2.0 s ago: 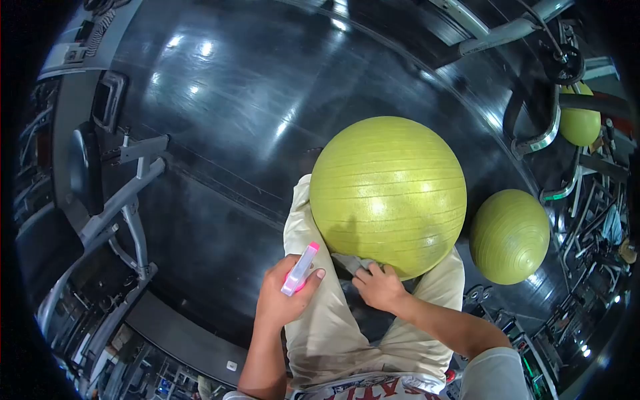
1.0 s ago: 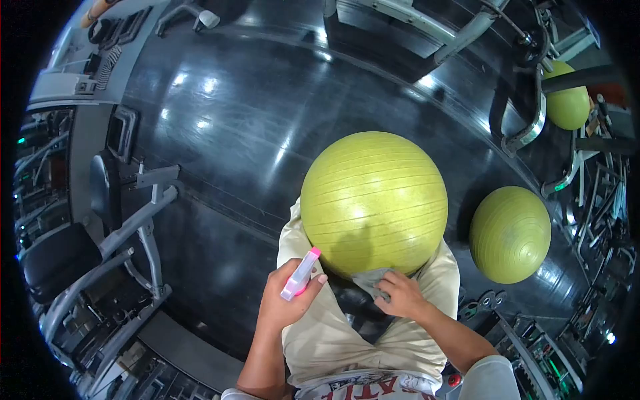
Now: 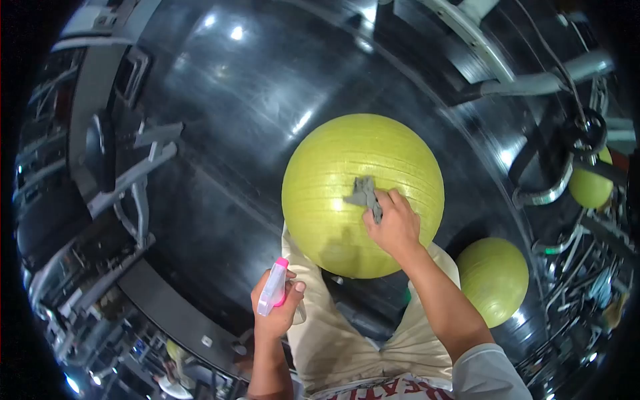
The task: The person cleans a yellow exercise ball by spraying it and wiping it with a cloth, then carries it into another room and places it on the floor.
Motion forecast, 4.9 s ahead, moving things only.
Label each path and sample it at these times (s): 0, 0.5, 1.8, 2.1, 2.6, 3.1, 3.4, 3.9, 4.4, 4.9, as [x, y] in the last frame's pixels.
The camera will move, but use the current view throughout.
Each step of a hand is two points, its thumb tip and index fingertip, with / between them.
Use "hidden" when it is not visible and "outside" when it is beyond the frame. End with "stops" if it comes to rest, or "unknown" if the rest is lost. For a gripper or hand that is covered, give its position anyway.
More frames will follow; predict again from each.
yellow exercise ball: [363, 196] [356, 222] [330, 294] [330, 294] [349, 261] [372, 223] [378, 219] [364, 244] [382, 293] [321, 307]
clear spray bottle with pink nozzle: [278, 292] [327, 356] [275, 380] [272, 376] [276, 380] stops
gray cloth: [365, 196] [376, 234] [273, 370] [283, 367] stops
left hand: [303, 285]/[293, 277] [341, 349]/[335, 343] [278, 376]/[271, 376] [282, 376]/[262, 371] [278, 388]/[252, 392] [319, 301]/[322, 294] [333, 282]/[348, 275] [278, 345]/[292, 322] outside/[263, 388] outside/[206, 390]
right hand: [368, 215]/[376, 192] [377, 256]/[383, 235] [297, 381]/[289, 381] [308, 358]/[299, 357] [361, 262]/[354, 255] [409, 188]/[418, 162] [433, 181]/[429, 174] [479, 166]/[455, 169] [570, 211]/[531, 196] unknown

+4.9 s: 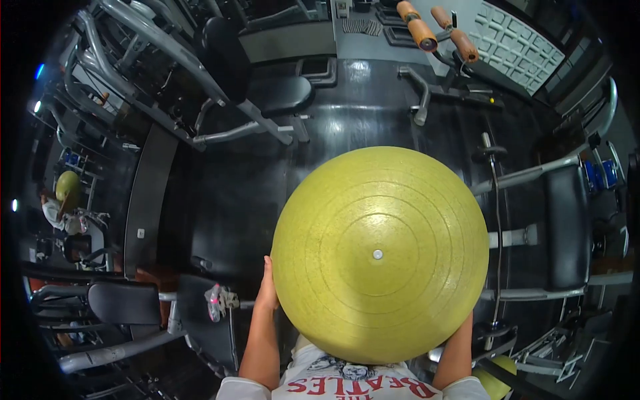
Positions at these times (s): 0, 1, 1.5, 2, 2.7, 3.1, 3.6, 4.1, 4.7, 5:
yellow exercise ball: [380, 254] [387, 86] [369, 43] [373, 7] outside outside outside outside outside outside
left hand: [265, 256]/[283, 248] [289, 48]/[305, 56] [295, 20]/[302, 27] outside outside outside outside outside outside outside
right hand: [461, 266]/[452, 260] [480, 95]/[460, 94] [445, 35]/[429, 42] outside/[420, 6] outside outside outside outside outside outside

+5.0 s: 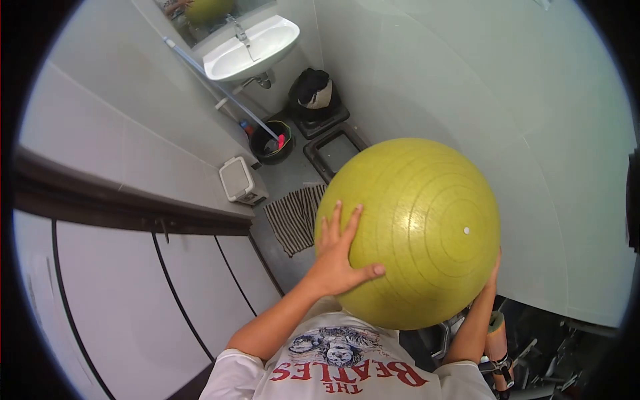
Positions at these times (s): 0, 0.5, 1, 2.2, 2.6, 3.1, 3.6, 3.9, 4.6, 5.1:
yellow exercise ball: [407, 233] [373, 184] [338, 146] [337, 132] [338, 132] [338, 133] [338, 133] [338, 133] hidden hidden
left hand: [386, 272]/[357, 206] [352, 153]/[333, 130] [305, 108]/[297, 106] [307, 106]/[299, 103] [318, 132]/[312, 106] [332, 143]/[343, 124] [367, 257]/[397, 254] [377, 358]/[401, 361] outside outside
right hand: [499, 242]/[483, 231] [447, 180]/[432, 181] [394, 130]/[386, 138] unknown

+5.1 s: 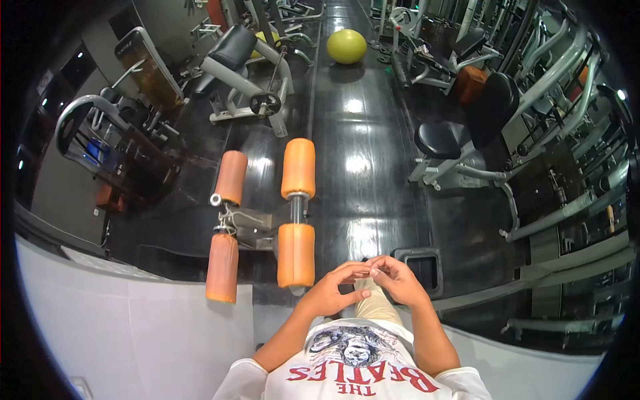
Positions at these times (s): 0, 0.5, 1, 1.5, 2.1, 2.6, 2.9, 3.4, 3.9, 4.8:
clear spray bottle with pink nozzle: hidden hidden [424, 51] [424, 51] [424, 51] [424, 51] [424, 51] [425, 49] [425, 56] [394, 24]
gray cloth: hidden hidden [421, 52] [421, 52] [421, 52] [421, 52] [421, 52] [421, 51] [421, 58] [397, 27]
left hand: [368, 294]/[371, 272] [404, 170]/[401, 158] [388, 90]/[388, 86] [389, 48]/[390, 47] [392, 27]/[392, 27] [388, 14]/[389, 14] [395, 18]/[396, 19] [399, 17]/[397, 19] [399, 14]/[398, 16] [403, 16]/[396, 14]
right hand: [372, 272]/[370, 273] [405, 160]/[404, 165] [388, 94]/[387, 97] [391, 55]/[388, 52] [394, 32]/[392, 30] [389, 16]/[390, 15] [399, 22]/[400, 22] [418, 39]/[428, 42] [422, 48]/[427, 47] [398, 12]/[399, 14]

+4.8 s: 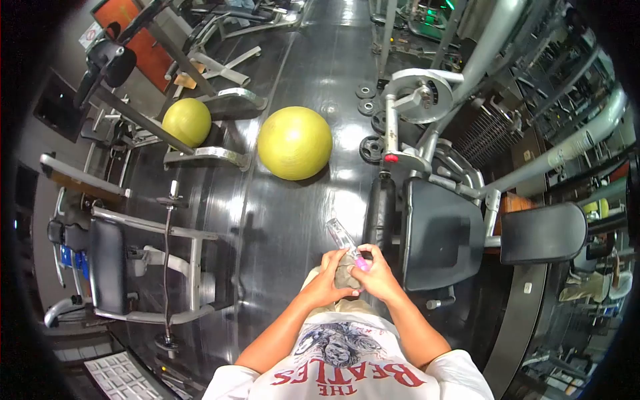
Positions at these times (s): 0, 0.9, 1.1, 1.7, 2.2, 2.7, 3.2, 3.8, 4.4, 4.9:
yellow exercise ball: [295, 143] [295, 143] [295, 143] [295, 143] [290, 224] [302, 255] [314, 254] stops
clear spray bottle with pink nozzle: [347, 245] [281, 197] [277, 197] [299, 249] [316, 289] [325, 317] [333, 307] [323, 271] [318, 252] [327, 280]
gray cloth: [346, 276] [277, 206] [281, 201] [302, 248] [321, 290] [334, 316] [345, 309] [329, 263] [324, 272] [316, 256]
left hand: [358, 294]/[347, 248] [267, 183]/[258, 171] [263, 176]/[252, 172] [286, 229]/[274, 234] [298, 277]/[293, 285] [305, 308]/[303, 319] [320, 302]/[306, 310] [313, 254]/[298, 256] [308, 258]/[289, 272] [320, 260]/[304, 264]
right hand: [350, 269]/[359, 250] [252, 166]/[251, 170] [259, 132]/[259, 137] [292, 195]/[287, 189] [260, 213]/[250, 206] [292, 258]/[278, 255] [329, 254]/[312, 252] [309, 257]/[284, 256] [297, 259]/[288, 252] [302, 265]/[291, 263]

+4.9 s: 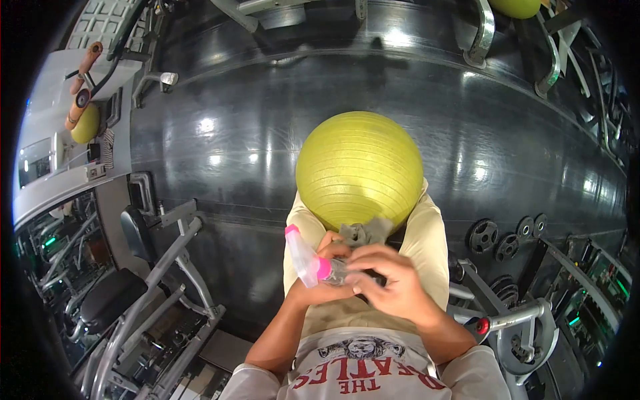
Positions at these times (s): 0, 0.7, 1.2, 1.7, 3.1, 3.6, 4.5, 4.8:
clear spray bottle with pink nozzle: [322, 266] [307, 259] [291, 256] [278, 248] [281, 242] [281, 241] [282, 238] [294, 230]
gray cloth: [364, 234] [426, 218] [408, 222] [393, 221] [347, 196] [337, 116] [360, 117] [356, 185]
left hand: [359, 290]/[351, 252] [338, 283]/[326, 263] [315, 264]/[305, 251] [298, 246]/[290, 242] [295, 243]/[291, 237] [294, 242]/[290, 236] [293, 242]/[292, 234] [304, 237]/[302, 231]
right hand: [349, 282]/[352, 260] [439, 213]/[428, 193] [418, 213]/[411, 195] [400, 211]/[399, 195] [345, 212]/[336, 202] [337, 120]/[335, 111] [361, 124]/[358, 114] [358, 204]/[345, 192]

